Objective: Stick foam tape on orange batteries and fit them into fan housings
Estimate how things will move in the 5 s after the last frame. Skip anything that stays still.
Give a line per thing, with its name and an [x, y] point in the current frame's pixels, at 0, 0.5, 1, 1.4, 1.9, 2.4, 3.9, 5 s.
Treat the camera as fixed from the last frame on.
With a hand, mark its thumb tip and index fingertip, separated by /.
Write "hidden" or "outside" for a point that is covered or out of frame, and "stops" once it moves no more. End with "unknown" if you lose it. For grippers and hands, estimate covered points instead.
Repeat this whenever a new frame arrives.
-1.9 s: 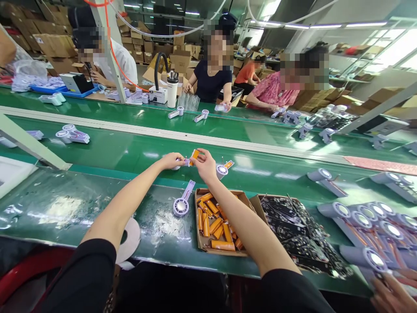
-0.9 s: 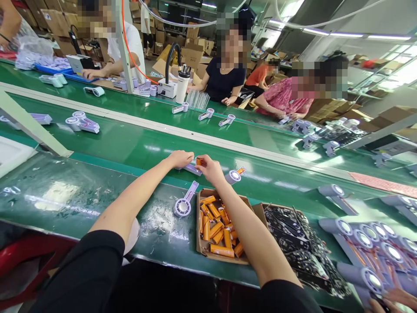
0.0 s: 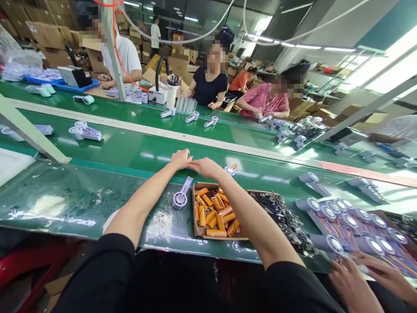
orange battery: [201, 166] [207, 172] stops
lavender fan housing: [189, 164] [200, 170] stops
white foam tape roll: [111, 222] [116, 237] [125, 230] [153, 207] [182, 215] [184, 224] [184, 225] [188, 234]
orange battery: hidden hidden hidden hidden [222, 212] [248, 209] [208, 229] [214, 230]
left hand: [190, 156]/[189, 152] [118, 248]/[124, 222] [123, 254]/[130, 238] [153, 228]/[158, 216] [171, 234]/[180, 222] [173, 243]/[183, 231] [171, 233]/[185, 231] [174, 243]/[188, 238]
right hand: [192, 168]/[190, 165] [229, 258]/[222, 269] [191, 265]/[186, 261] [175, 293]/[185, 302] [216, 214]/[223, 217] [243, 209]/[244, 213] [205, 244]/[206, 226] [209, 238]/[211, 224]

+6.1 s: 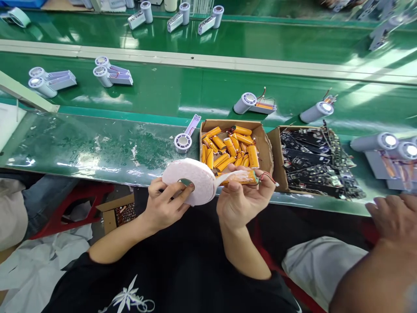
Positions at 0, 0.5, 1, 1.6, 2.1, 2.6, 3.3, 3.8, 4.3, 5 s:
white foam tape roll: [189, 182] [155, 165] [150, 158] stops
orange battery: [239, 177] [270, 168] [210, 194] [202, 195] [206, 188] [203, 193] [200, 196] [198, 197] [202, 195] [207, 190]
left hand: [187, 195]/[191, 186] [157, 183]/[163, 172] [192, 202]/[195, 192] [196, 194]/[195, 197] [188, 206]/[185, 211] [194, 196]/[195, 197] [196, 199]/[193, 199] [191, 211]/[188, 214] [192, 201]/[194, 200] [183, 195]/[188, 194]
right hand: [232, 184]/[253, 171] [277, 173]/[285, 152] [210, 204]/[222, 185] [195, 203]/[204, 190] [205, 195]/[214, 182] [196, 206]/[205, 187] [193, 205]/[201, 191] [195, 208]/[198, 188] [201, 208]/[207, 187] [205, 195]/[217, 186]

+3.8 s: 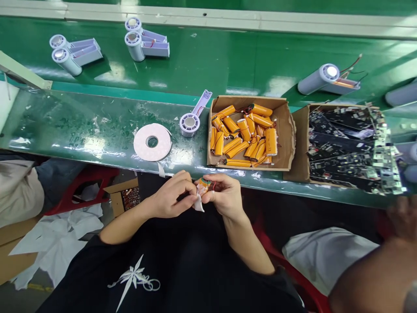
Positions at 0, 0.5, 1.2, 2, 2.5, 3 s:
orange battery: [204, 185] [208, 183] [215, 178] [205, 194] [219, 181] [200, 191]
left hand: [196, 201]/[193, 203] [198, 189]/[200, 188] [188, 184]/[194, 182] [196, 182]/[203, 182] [174, 219]/[202, 170] [199, 191]/[204, 176]
right hand: [201, 197]/[204, 175] [207, 197]/[214, 175] [213, 184]/[226, 174] [199, 200]/[217, 198] [218, 191]/[236, 187] [197, 200]/[206, 204]

